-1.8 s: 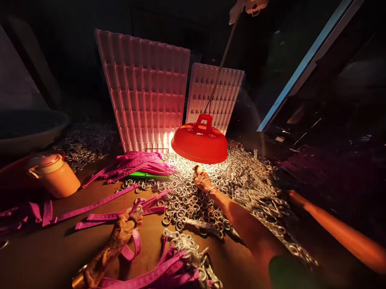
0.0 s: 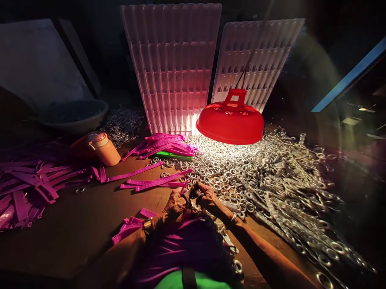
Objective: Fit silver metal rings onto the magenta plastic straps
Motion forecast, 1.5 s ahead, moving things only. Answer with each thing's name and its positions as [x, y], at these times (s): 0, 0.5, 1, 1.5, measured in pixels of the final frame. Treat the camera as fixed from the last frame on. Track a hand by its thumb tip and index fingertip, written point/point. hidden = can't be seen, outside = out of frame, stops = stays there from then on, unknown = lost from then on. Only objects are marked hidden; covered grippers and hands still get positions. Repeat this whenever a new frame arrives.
left hand: [194, 190]/[194, 195] [191, 195]/[194, 204] unknown
right hand: [192, 191]/[194, 194] [193, 194]/[194, 195] [197, 182]/[200, 183] [197, 187]/[196, 188]

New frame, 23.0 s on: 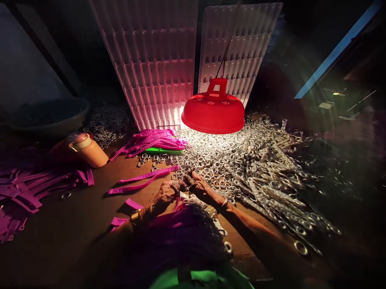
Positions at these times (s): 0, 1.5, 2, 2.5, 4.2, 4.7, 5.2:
magenta plastic strap: [177, 199] [190, 226] hidden hidden hidden hidden hidden
magenta plastic strap: [144, 177] [144, 177] [144, 177] [143, 176] hidden hidden [177, 193]
silver metal ring: hidden hidden hidden hidden [204, 141] [203, 157] [188, 177]
right hand: [185, 180]/[187, 183] [201, 238]/[201, 227] [259, 177]/[254, 169] unknown

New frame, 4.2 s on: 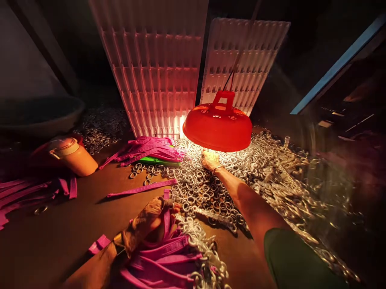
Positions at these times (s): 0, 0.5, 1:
silver metal ring: [203, 154] [203, 174] [184, 198]
right hand: [200, 156]/[201, 155] [202, 176]/[198, 170] [187, 206]/[183, 195]

